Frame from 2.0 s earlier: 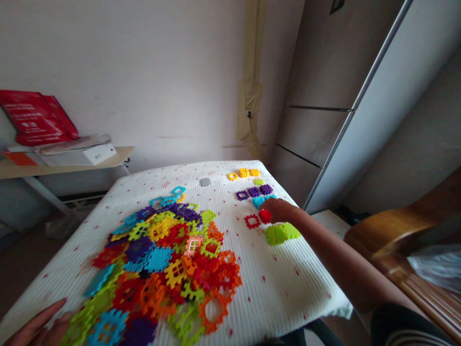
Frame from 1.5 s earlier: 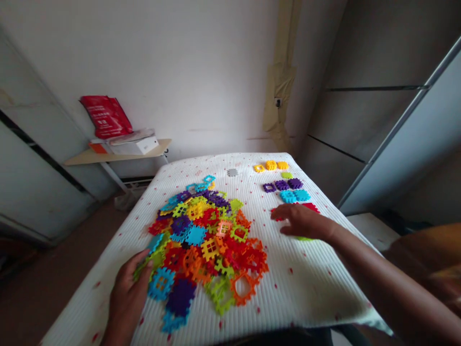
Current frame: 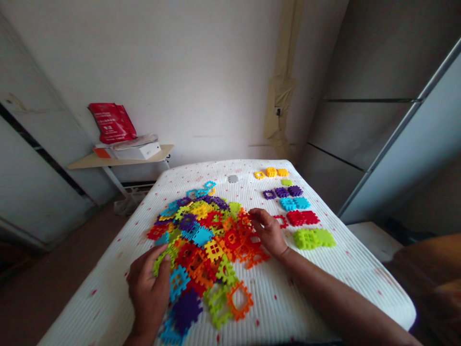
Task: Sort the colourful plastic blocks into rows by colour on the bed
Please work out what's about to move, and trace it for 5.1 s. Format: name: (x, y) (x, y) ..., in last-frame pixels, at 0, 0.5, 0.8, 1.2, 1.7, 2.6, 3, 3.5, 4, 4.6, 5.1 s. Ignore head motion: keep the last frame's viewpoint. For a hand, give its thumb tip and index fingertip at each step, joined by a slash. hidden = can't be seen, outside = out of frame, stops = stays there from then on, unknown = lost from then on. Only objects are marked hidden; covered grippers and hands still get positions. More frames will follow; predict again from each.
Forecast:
red plastic block: hidden (237, 244) (233, 243) (228, 239) (232, 241) (285, 216) (288, 218) (294, 217) stops
red square frame block: hidden hidden hidden hidden hidden (254, 238) (254, 238) (254, 238) (236, 241) (229, 237) (236, 234)
left hand: (167, 258)/(167, 248) (227, 235)/(227, 231) (227, 237)/(224, 230) (220, 235)/(212, 224) (225, 237)/(216, 224) (215, 231)/(209, 224) (221, 238)/(221, 233) (227, 244)/(234, 239) (230, 244)/(232, 234) (223, 238)/(221, 238) (224, 239)/(221, 236)
right hand: (254, 220)/(249, 214) (250, 248)/(240, 240) (246, 256)/(235, 250) (240, 250)/(234, 231) (232, 257)/(225, 232) (283, 226)/(276, 215) (282, 226)/(276, 216) (260, 235)/(259, 238) (240, 243)/(231, 240) (235, 245)/(231, 229) (237, 240)/(231, 220)

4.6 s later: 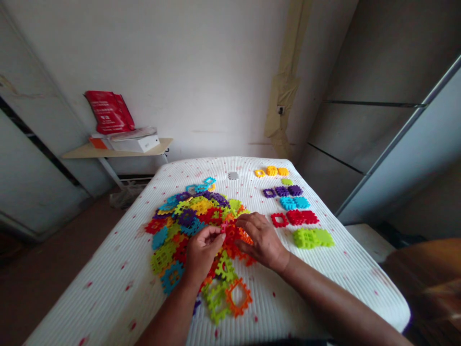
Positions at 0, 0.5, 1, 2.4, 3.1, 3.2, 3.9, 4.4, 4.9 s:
red square frame block: (230, 234) (238, 231) (280, 219) (279, 220) (279, 220) (279, 220) (279, 220) hidden hidden
red patterned block: (235, 235) (235, 235) (235, 235) (231, 237) (226, 233) (226, 232) (245, 224) (280, 218) (279, 218)
left hand: (224, 234)/(222, 235) (225, 235)/(222, 233) (224, 234)/(221, 228) (216, 233)/(220, 228) (221, 233)/(218, 222) stops
right hand: (237, 242)/(233, 226) (238, 237)/(233, 217) (286, 228)/(277, 216) (233, 247)/(236, 234) (228, 245)/(224, 217) (228, 244)/(227, 215) (244, 237)/(238, 216) (286, 227)/(278, 217) (284, 226)/(276, 214)

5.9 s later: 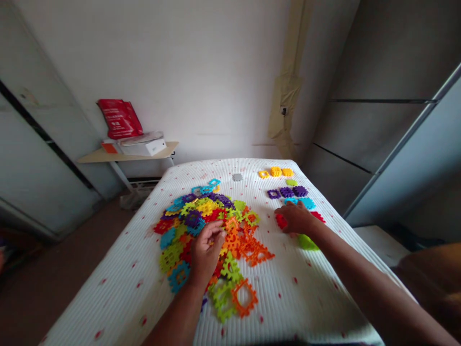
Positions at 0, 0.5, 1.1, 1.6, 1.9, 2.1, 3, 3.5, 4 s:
red plastic block: (216, 214) (218, 214) (219, 213) (233, 227) (246, 233) (246, 235) (287, 219) stops
left hand: (223, 233)/(221, 225) (188, 217)/(189, 211) (217, 219)/(221, 209) (237, 234)/(238, 219) (243, 234)/(234, 213) (246, 238)/(232, 211) (181, 231)/(172, 218) (184, 232)/(177, 220) (183, 232)/(177, 221)
right hand: (285, 228)/(276, 215) (258, 234)/(259, 240) (257, 235)/(257, 241) (252, 247)/(252, 223) (247, 252)/(247, 223) (244, 251)/(244, 224) (291, 226)/(288, 216) (287, 227)/(284, 215) (288, 228)/(283, 215)

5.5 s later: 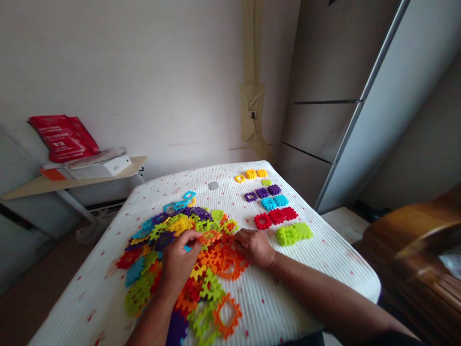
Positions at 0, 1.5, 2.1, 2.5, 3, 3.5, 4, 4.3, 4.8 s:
orange window block: (209, 237) (223, 248) (224, 247) (224, 247) (226, 246) (230, 248) (222, 253) (214, 244) hidden
pile of colourful plastic blocks: (181, 258) (181, 258) (181, 258) (181, 258) (181, 258) (181, 258) (178, 265) (177, 257) (168, 254)
left hand: (199, 240)/(201, 238) (212, 249)/(218, 245) (210, 247)/(217, 245) (212, 249)/(217, 250) (211, 249)/(218, 250) (191, 241)/(204, 236) outside/(187, 294) (196, 324)/(189, 271) (186, 302)/(180, 268)
right hand: (236, 242)/(238, 246) (230, 260)/(222, 236) (230, 260)/(224, 236) (230, 259)/(224, 237) (231, 258)/(225, 237) (238, 257)/(234, 238) (224, 266)/(226, 247) (214, 255)/(217, 234) (207, 222)/(213, 203)

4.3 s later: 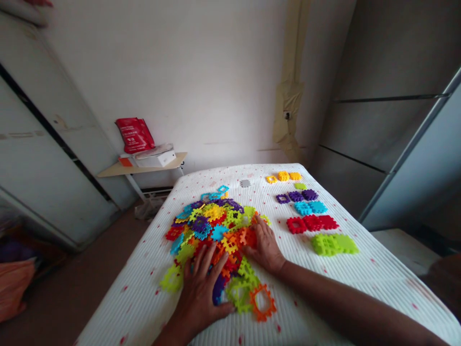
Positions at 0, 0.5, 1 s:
orange ring block: (262, 302) (262, 302) (254, 297)
left hand: (230, 303)/(226, 255) (222, 281)/(219, 250) (166, 247)/(160, 238)
right hand: (246, 247)/(250, 228) (242, 215)/(248, 198) (260, 310)/(250, 283)

